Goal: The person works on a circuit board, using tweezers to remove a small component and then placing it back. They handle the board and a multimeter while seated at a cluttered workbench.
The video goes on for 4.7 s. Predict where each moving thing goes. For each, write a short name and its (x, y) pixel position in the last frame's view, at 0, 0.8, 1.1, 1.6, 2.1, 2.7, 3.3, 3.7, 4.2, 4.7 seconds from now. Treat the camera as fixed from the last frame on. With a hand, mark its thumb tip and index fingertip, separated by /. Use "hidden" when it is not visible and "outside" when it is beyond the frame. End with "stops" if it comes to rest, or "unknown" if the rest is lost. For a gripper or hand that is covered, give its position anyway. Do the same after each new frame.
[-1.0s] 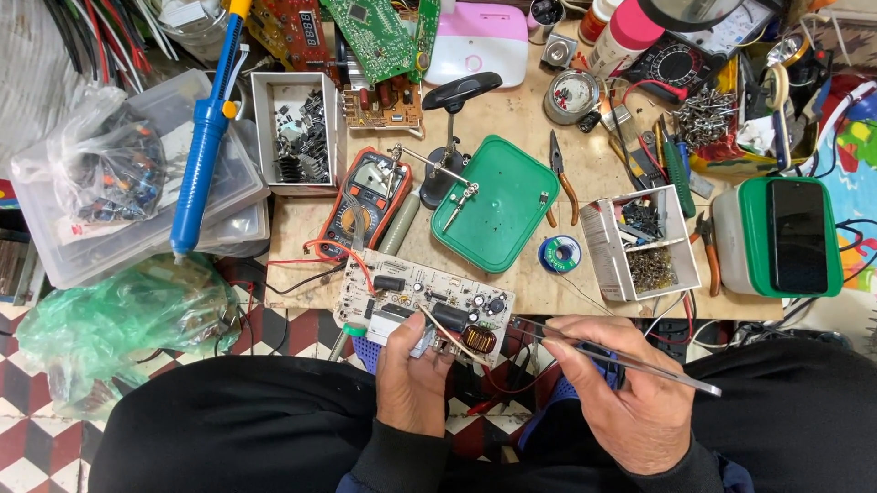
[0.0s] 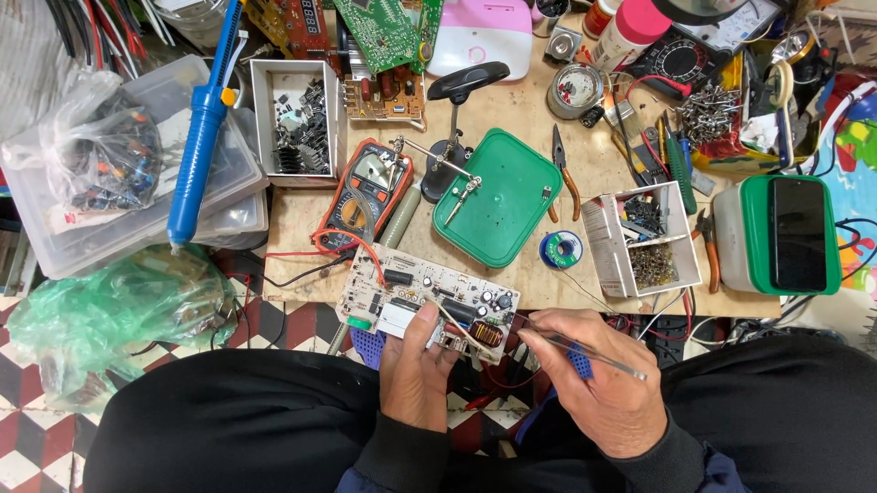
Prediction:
metal tweezers: (581, 348) (569, 341) (569, 344) (576, 346) (587, 344) (603, 348) (594, 352) stops
right hand: (525, 340)/(539, 320) (520, 334)/(530, 319) (521, 337)/(538, 310) (523, 338)/(535, 319) (532, 336)/(541, 315) (544, 334)/(553, 318) (535, 340)/(550, 319) stops

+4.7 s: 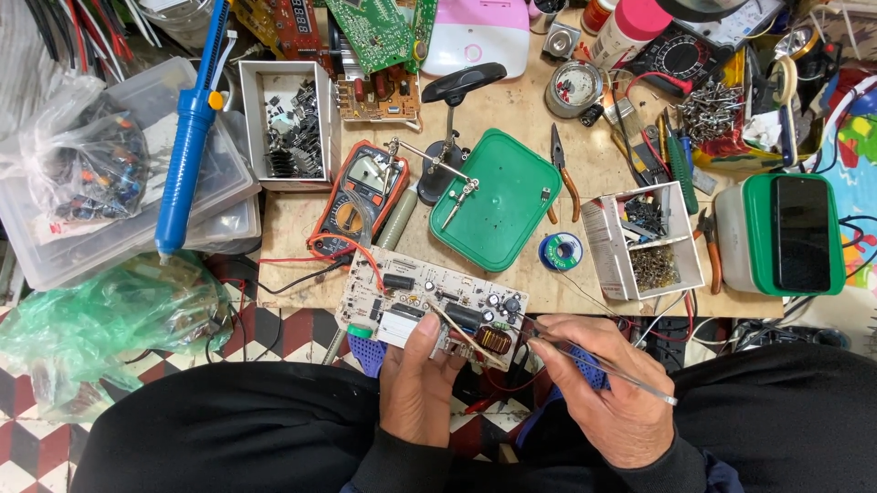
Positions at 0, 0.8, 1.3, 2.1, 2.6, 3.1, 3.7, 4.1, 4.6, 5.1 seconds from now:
white circuit board: (432, 308) (436, 308) (437, 308) (441, 309) (437, 310) (435, 307) (446, 290) (455, 268) (479, 275) (483, 285)
metal tweezers: (599, 362) (584, 328) (568, 332) (569, 328) (567, 322) (565, 317) (509, 274) (532, 260) (538, 271) (546, 279)
left hand: (432, 323)/(417, 304) (434, 325)/(419, 304) (447, 328)/(428, 295) (453, 326)/(435, 293) (434, 321)/(419, 298) (436, 323)/(416, 302) (448, 275)/(443, 267) (421, 352)/(387, 305) (501, 372)/(511, 361) (497, 398)/(510, 378)
right hand: (535, 348)/(554, 329) (554, 315)/(540, 314) (528, 325)/(530, 330) (525, 324)/(533, 324) (538, 315)/(527, 321) (542, 306)/(525, 331) (490, 278)/(465, 283) (505, 264)/(488, 266) (502, 271)/(491, 282) (508, 275)/(495, 280)

